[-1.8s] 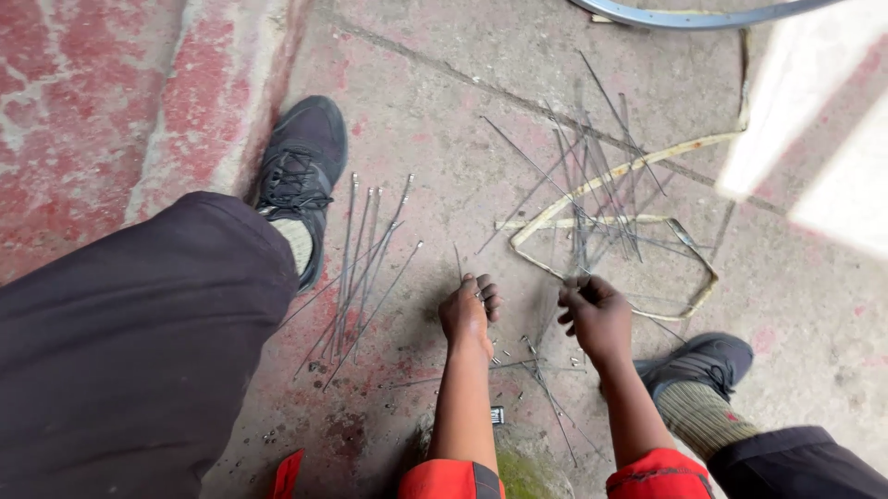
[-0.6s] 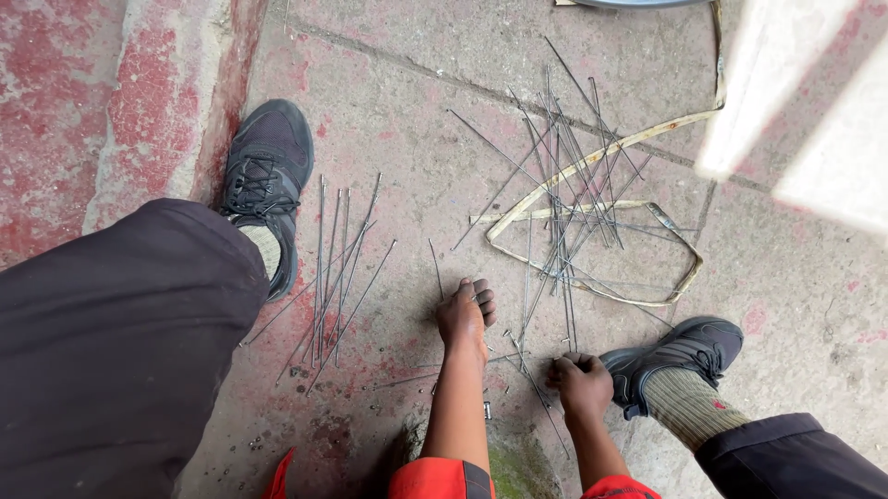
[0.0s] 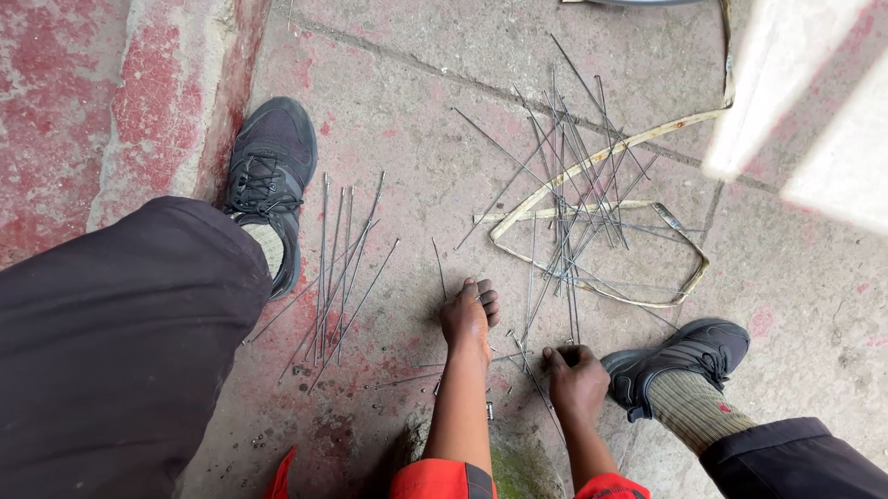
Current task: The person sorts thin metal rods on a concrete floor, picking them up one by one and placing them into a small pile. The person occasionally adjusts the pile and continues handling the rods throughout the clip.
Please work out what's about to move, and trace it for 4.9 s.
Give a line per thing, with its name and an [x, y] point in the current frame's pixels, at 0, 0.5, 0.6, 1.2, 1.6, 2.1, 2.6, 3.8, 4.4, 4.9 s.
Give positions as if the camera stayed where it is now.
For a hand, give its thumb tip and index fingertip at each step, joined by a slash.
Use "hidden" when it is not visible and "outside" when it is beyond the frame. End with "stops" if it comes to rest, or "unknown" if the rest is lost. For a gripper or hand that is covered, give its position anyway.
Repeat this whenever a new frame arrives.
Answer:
handful of small metal spoke nipples: hidden hidden hidden [464, 293] [444, 290] [448, 288] hidden [457, 289] hidden hidden
left hand: [469, 283]/[488, 285] [466, 281]/[486, 284] [464, 282]/[484, 285] [451, 271]/[468, 272] [427, 274]/[443, 269] [432, 273]/[450, 271] [422, 277]/[442, 273] [446, 275]/[462, 275] [431, 275]/[452, 272] [434, 276]/[452, 272]
right hand: [549, 353]/[557, 360] [568, 340]/[570, 344] [567, 340]/[573, 343] [470, 303]/[473, 292] [486, 357]/[501, 348] [490, 348]/[501, 349] [481, 348]/[496, 343] [505, 314]/[501, 308] [481, 341]/[487, 341] [495, 332]/[500, 327]

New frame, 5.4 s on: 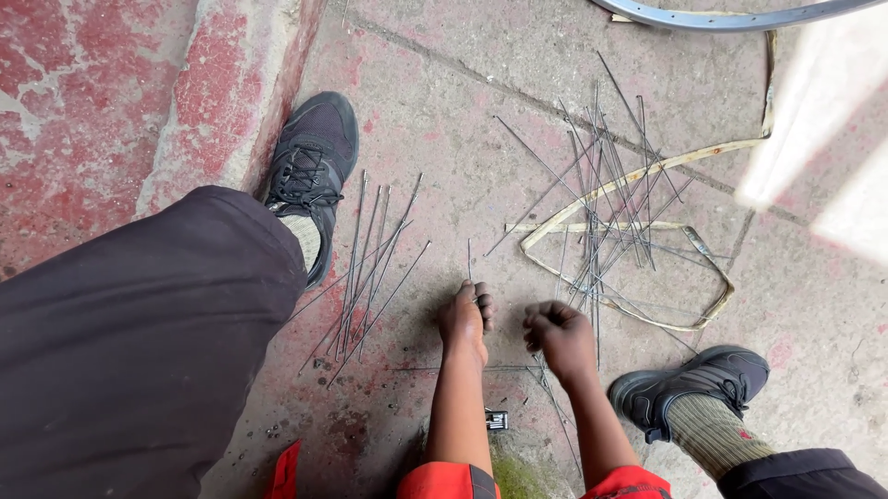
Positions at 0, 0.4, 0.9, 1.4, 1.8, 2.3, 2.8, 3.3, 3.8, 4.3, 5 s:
small black and silver metal tool: [495, 420] [495, 420] [495, 420] [495, 420] [495, 420] [495, 420] [495, 420] [493, 420] [515, 424] stops
left hand: [467, 284]/[485, 289] [451, 277]/[469, 277] [444, 282]/[464, 281] [442, 268]/[458, 283] [436, 272]/[455, 282] [440, 274]/[459, 281] [445, 272]/[463, 283] [446, 271]/[464, 284] [449, 269]/[467, 282] [455, 273]/[472, 284] [463, 276]/[483, 288]
right hand: [530, 320]/[526, 317] [489, 366]/[497, 365] [497, 356]/[507, 356] [516, 372]/[519, 375] [490, 386]/[498, 386] [489, 387]/[500, 394] [526, 359]/[518, 366] [491, 398]/[516, 416] [517, 411]/[525, 421] [504, 421]/[531, 438] [527, 420]/[523, 435]

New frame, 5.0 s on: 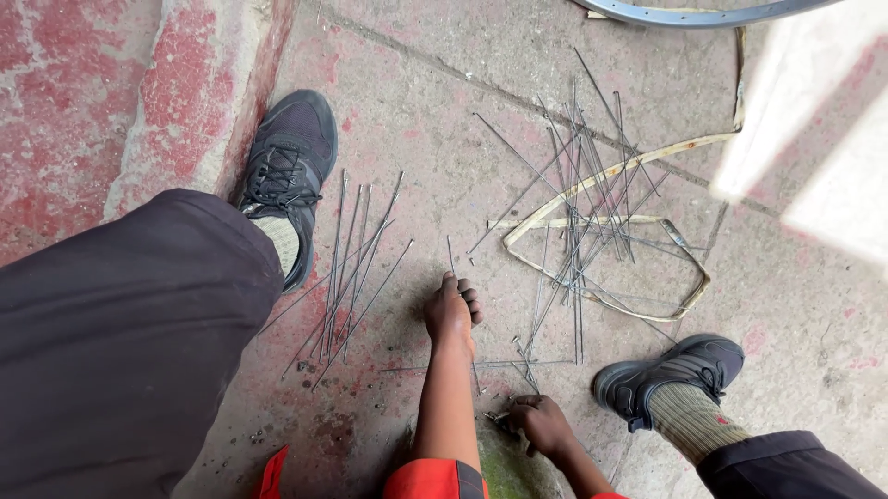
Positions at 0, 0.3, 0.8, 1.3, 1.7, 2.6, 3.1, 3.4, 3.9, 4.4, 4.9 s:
right hand: [514, 416]/[511, 431] [511, 401]/[513, 415] [504, 398]/[504, 408] [499, 402]/[504, 411] [519, 394]/[504, 393] [487, 392]/[492, 411] [494, 384]/[502, 397] [504, 344]/[504, 350] [496, 316]/[483, 304] [540, 375]/[542, 370] [543, 383]/[551, 380]

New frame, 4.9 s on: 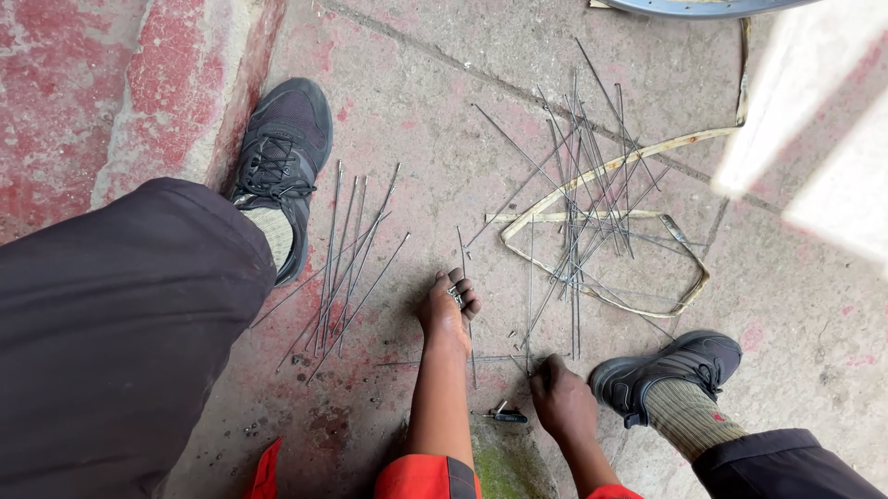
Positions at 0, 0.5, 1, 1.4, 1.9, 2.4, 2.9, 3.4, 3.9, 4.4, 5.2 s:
left hand: [442, 274]/[457, 272] [443, 275]/[457, 272] [443, 274]/[457, 272] [444, 275]/[458, 274] [443, 276]/[462, 275] [459, 277]/[477, 282] [447, 278]/[467, 279] [449, 277]/[470, 279] [459, 280]/[477, 280] [453, 278]/[474, 278] [442, 276]/[465, 276]
right hand: [538, 379]/[547, 376] [531, 376]/[539, 384] [519, 354]/[530, 358] [511, 348]/[528, 351] [508, 350]/[524, 351] [530, 312]/[529, 313] [518, 332]/[517, 327] [496, 329]/[500, 320] [563, 244]/[569, 240] [566, 236]/[573, 244] [486, 265]/[489, 263]

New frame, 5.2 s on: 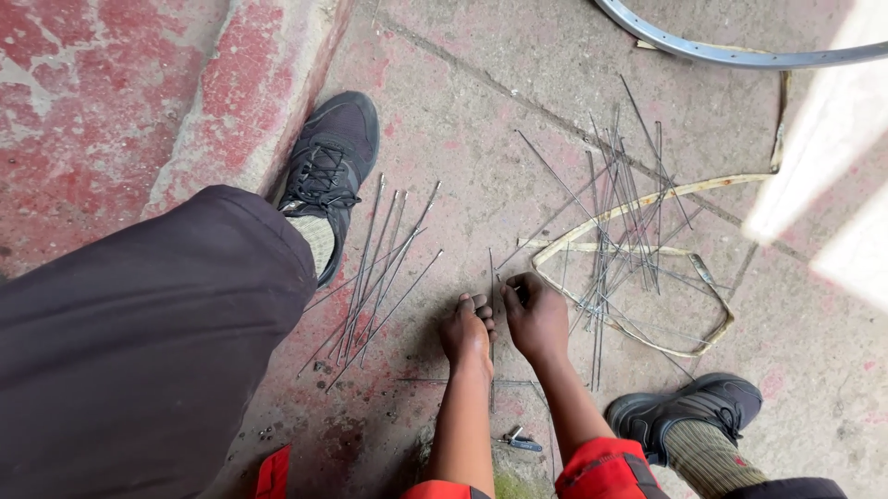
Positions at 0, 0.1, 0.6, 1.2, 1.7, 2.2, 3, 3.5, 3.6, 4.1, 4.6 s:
handful of small metal spoke nipples: hidden hidden hidden hidden [551, 296] [598, 330] [620, 423] [667, 421] [680, 426] outside outside
bunch of thin metal spokes: [493, 326] [493, 326] [493, 326] [493, 326] [493, 326] [481, 292] [461, 323] [447, 381] [449, 383] [444, 376] [463, 383]
left hand: [463, 299]/[484, 301] [457, 298]/[479, 298] [462, 296]/[488, 298] [582, 292]/[595, 302] [601, 315]/[610, 317] [494, 301]/[474, 297] [488, 307]/[476, 309] [470, 380]/[481, 368] [470, 383]/[477, 372] [471, 372]/[469, 369] [480, 396]/[478, 393]
right hand: [508, 292]/[510, 290] [504, 287]/[509, 284] [498, 322]/[493, 311] [565, 281]/[550, 292] [567, 282]/[553, 289] [612, 313]/[585, 307] [618, 395]/[591, 395] [665, 378]/[630, 373] [675, 382]/[640, 376] [883, 496]/[816, 497] outside

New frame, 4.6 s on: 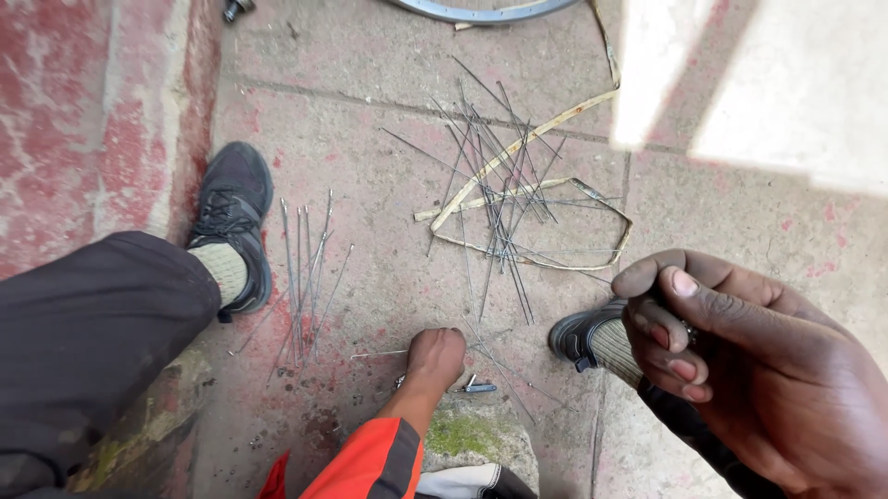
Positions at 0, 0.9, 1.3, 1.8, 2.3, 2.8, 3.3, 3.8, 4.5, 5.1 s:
handful of small metal spoke nipples: [690, 331] outside hidden hidden hidden hidden hidden hidden hidden hidden
bunch of thin metal spokes: [430, 348] outside outside outside [672, 443] [617, 424] [646, 406] [708, 398] [701, 496] [669, 483]
left hand: [448, 358]/[447, 356] outside [667, 469]/[676, 458] [644, 433]/[650, 441] [646, 402]/[656, 391] [567, 348]/[575, 330] [627, 355]/[632, 335] [640, 372]/[646, 328] [717, 473]/outside [702, 477]/[651, 469]
right hand: [677, 281]/[617, 294] outside [768, 448]/[708, 445] outside outside outside/[654, 496] outside [844, 450]/[791, 465] [790, 444]/[750, 460] [801, 438]/[746, 442]

